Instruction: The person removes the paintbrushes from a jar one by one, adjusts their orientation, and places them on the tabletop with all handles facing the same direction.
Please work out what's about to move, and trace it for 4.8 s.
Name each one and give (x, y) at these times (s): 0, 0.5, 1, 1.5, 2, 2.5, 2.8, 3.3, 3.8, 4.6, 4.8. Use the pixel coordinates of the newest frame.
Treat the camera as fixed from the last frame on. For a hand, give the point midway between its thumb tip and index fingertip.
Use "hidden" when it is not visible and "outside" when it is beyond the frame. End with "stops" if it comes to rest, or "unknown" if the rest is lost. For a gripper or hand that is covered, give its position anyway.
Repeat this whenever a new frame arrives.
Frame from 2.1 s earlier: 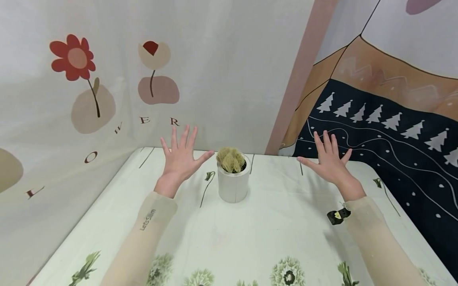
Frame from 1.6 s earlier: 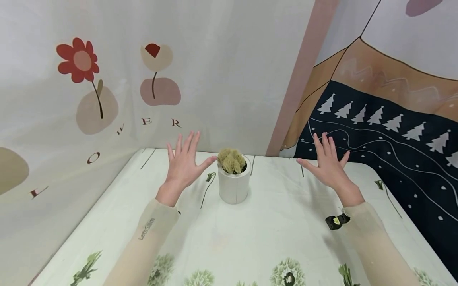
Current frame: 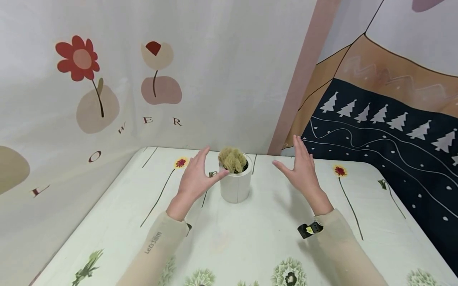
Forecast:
left hand: (212, 159) (216, 163) (219, 166) (221, 166) stops

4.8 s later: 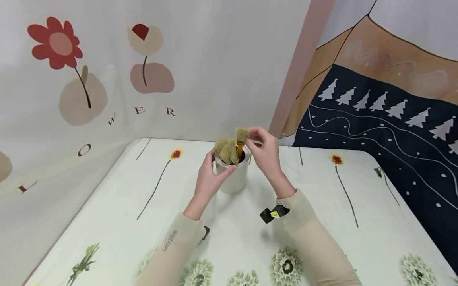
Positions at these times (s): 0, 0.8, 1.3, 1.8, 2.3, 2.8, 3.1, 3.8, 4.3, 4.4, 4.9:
small paintbrush with orange handle: (240, 144) (251, 127) (263, 120) (269, 126) (269, 137) (266, 152) (266, 158) (263, 169) stops
right hand: (238, 135) (253, 108) (268, 102) (274, 108) (273, 118) (268, 130) (267, 138) (262, 153) stops

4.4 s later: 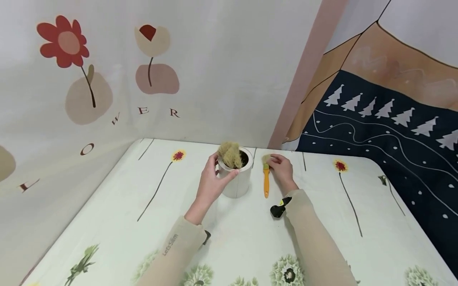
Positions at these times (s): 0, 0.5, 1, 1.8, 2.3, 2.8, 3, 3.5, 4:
right hand: (263, 158) (264, 158) (263, 157) (267, 152) (265, 146) (262, 145) (259, 144) (252, 145) (246, 148)

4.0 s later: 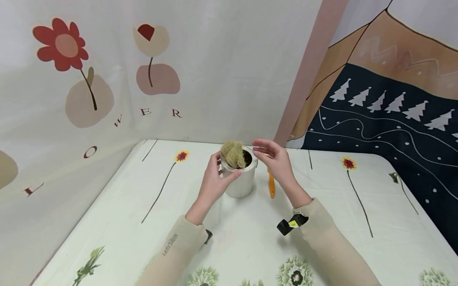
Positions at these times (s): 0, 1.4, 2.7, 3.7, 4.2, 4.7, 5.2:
paintbrush with orange handle: hidden (240, 160) (244, 156) (267, 137) (277, 137) (282, 140) (284, 146)
right hand: (248, 147) (236, 161) (244, 149) (273, 121) (284, 120) (289, 123) (291, 128)

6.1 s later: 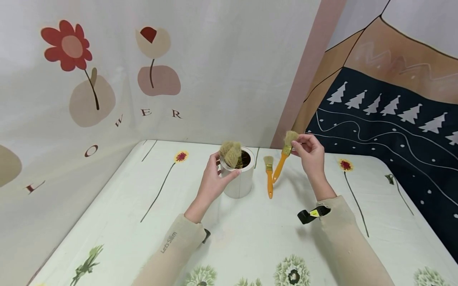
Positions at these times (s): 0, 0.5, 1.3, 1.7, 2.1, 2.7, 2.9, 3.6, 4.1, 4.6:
paintbrush with orange handle: (284, 156) (285, 163) (282, 172) (280, 174) stops
right hand: (288, 140) (286, 145) (282, 153) (280, 158) (279, 160) (278, 162) (278, 162) (279, 160) (278, 151) (272, 145)

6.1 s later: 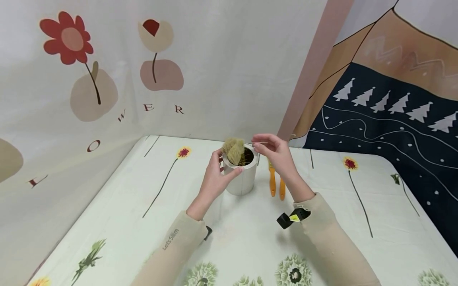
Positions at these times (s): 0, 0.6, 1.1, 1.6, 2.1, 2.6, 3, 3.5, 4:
right hand: (248, 141) (238, 145) (232, 149) (233, 150) (233, 155) (234, 155) (235, 157) (237, 153) (241, 145)

